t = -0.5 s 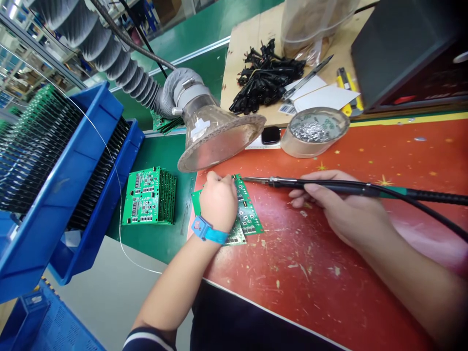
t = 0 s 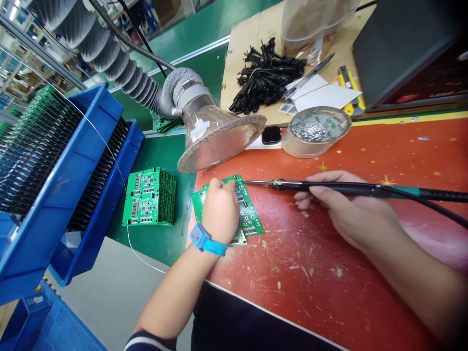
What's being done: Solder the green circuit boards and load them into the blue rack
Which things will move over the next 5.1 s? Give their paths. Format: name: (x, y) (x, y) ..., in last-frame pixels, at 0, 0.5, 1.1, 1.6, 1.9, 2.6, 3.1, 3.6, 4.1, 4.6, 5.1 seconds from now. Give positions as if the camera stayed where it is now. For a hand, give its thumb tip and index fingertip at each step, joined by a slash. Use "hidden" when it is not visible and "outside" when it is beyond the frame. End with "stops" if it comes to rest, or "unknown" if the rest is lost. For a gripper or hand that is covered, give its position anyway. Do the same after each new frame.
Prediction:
soldering iron: (342, 188) (341, 189) (344, 193) (349, 191) (346, 192) (348, 191) (348, 191) (347, 191) (355, 191) (356, 193) (377, 193)
thin solder wire: (135, 252) (141, 250) (141, 253) (143, 250) (143, 251) (144, 250) (139, 252) (139, 252) (144, 253) (145, 252) (141, 255)
left hand: (232, 186)/(235, 190) (228, 192)/(229, 193) (231, 198)/(235, 195) (234, 198)/(239, 197) (235, 197)/(240, 198) (235, 197)/(239, 200) (222, 207)/(226, 204) (227, 209)/(225, 208) (238, 216)/(243, 222) (241, 218)/(246, 227) (245, 240)/(247, 242)
right hand: (308, 184)/(309, 182) (307, 186)/(307, 183) (312, 190)/(313, 186) (317, 190)/(319, 186) (316, 191)/(317, 187) (319, 192)/(321, 187) unknown

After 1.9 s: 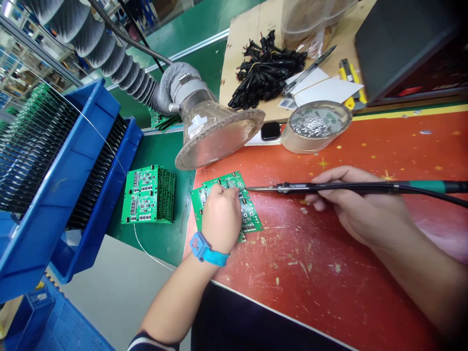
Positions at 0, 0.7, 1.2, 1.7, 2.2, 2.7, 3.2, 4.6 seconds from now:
soldering iron: (345, 187) (347, 187) (346, 187) (346, 186) (353, 187) (354, 188) (375, 188) (383, 246)
left hand: (234, 194)/(239, 195) (234, 194)/(237, 197) (221, 205)/(224, 201) (225, 206)/(223, 205) (237, 213)/(241, 219) (240, 215)/(244, 224) (243, 236)/(245, 239) (231, 253)/(233, 238)

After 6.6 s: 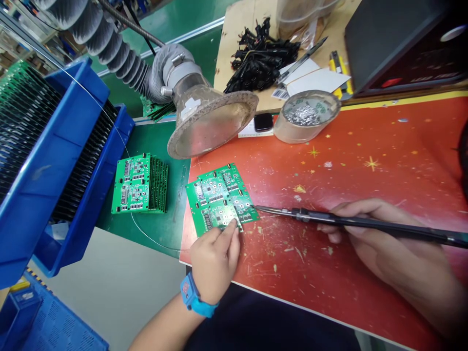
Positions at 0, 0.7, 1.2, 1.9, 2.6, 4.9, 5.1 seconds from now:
soldering iron: (358, 222) (358, 224) (362, 224) (368, 221) (354, 221) hidden hidden
green circuit board: (214, 205) (214, 205) (214, 205) (214, 205) (214, 205) (231, 200) (218, 195)
thin solder wire: (143, 233) (150, 234) (150, 232) (150, 232) (150, 234) (133, 243) (133, 243)
left hand: (234, 233)/(235, 222) (241, 289)/(237, 268) (238, 285)/(235, 266) (239, 288)/(234, 267) (240, 288)/(234, 267) (234, 243)/(222, 172) (234, 245)/(216, 177)
right hand: (338, 224)/(343, 218) (343, 226)/(353, 219) (340, 226)/(347, 218) (342, 219)/(350, 213) (329, 219)/(335, 210) (238, 181)/(234, 187) unknown

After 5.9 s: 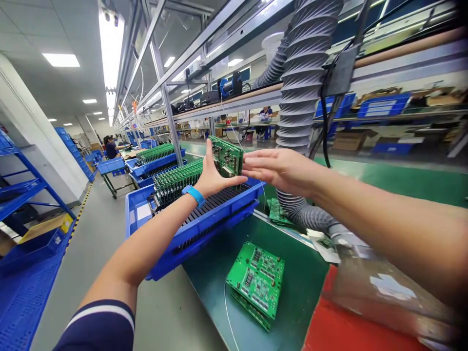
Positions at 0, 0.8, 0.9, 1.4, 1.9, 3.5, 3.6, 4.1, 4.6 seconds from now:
green circuit board: (226, 159) (242, 169) (242, 168) (245, 173) (244, 172) (247, 176) stops
stack of green circuit boards: (257, 283) (257, 283) (257, 283) (257, 283) (257, 283) (259, 278) (258, 278) (267, 283) (282, 165)
left hand: (247, 180)/(206, 138) (249, 172)/(220, 155) (248, 171)/(220, 154) (252, 178)/(225, 160) (250, 175)/(222, 158) (265, 264)/(259, 276) (265, 267)/(261, 277) (271, 261)/(274, 276) (271, 174)/(275, 165)
right hand: (244, 162)/(242, 160) (253, 172)/(255, 170) (254, 174)/(256, 172) (257, 176)/(259, 175) (258, 177)/(263, 179) (272, 275)/(266, 283) (266, 274)/(263, 281) (266, 276)/(264, 273) (268, 159)/(259, 163)

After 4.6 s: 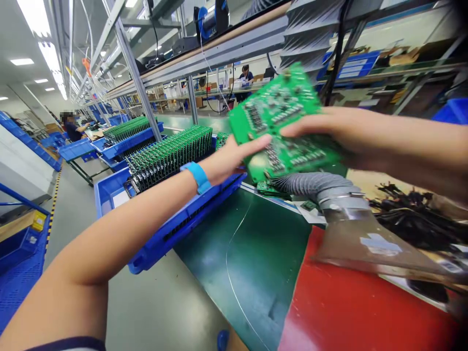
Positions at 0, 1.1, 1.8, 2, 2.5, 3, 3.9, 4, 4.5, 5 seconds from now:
stack of green circuit boards: (284, 127) (215, 159) (217, 153) (218, 153) (218, 151) (218, 149) (226, 147) (228, 147) (230, 150) (227, 144)
left hand: (271, 140)/(272, 128) (205, 142)/(198, 140) (203, 139)/(198, 142) (209, 135)/(201, 141) (213, 133)/(204, 141) (210, 138)/(206, 144) (225, 138)/(224, 141) (227, 138)/(221, 141) (241, 150)/(228, 142) (215, 137)/(204, 140)
right hand: (265, 121)/(253, 127) (206, 140)/(208, 141) (238, 146)/(242, 152) (237, 144)/(241, 145) (232, 140)/(232, 146) (227, 143)/(232, 151) (239, 133)/(245, 140) (238, 140)/(242, 144) (238, 140)/(242, 139) (232, 141)/(231, 144)

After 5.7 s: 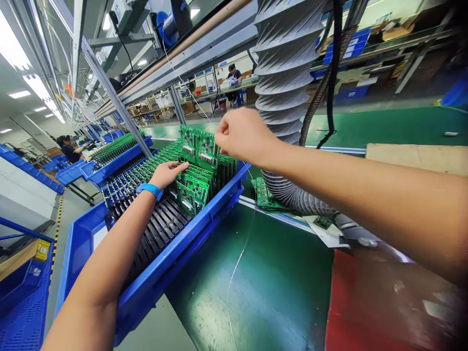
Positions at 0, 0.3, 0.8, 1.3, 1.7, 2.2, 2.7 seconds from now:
stack of green circuit boards: (202, 182) (204, 179) (200, 181) (201, 168) stops
green circuit board: (199, 148) (195, 128) (192, 140) (181, 193) stops
left hand: (190, 164)/(183, 167) (187, 166)/(182, 171) (177, 168)/(173, 177) (163, 171)/(165, 175) (164, 172)/(165, 178) (161, 183)/(162, 176) (158, 160)/(173, 169)
right hand: (222, 136)/(217, 146) (223, 123)/(217, 132) (216, 135)/(211, 140) (195, 181)/(201, 184) (188, 183)/(196, 184) (194, 182)/(198, 192) (196, 143)/(211, 159)

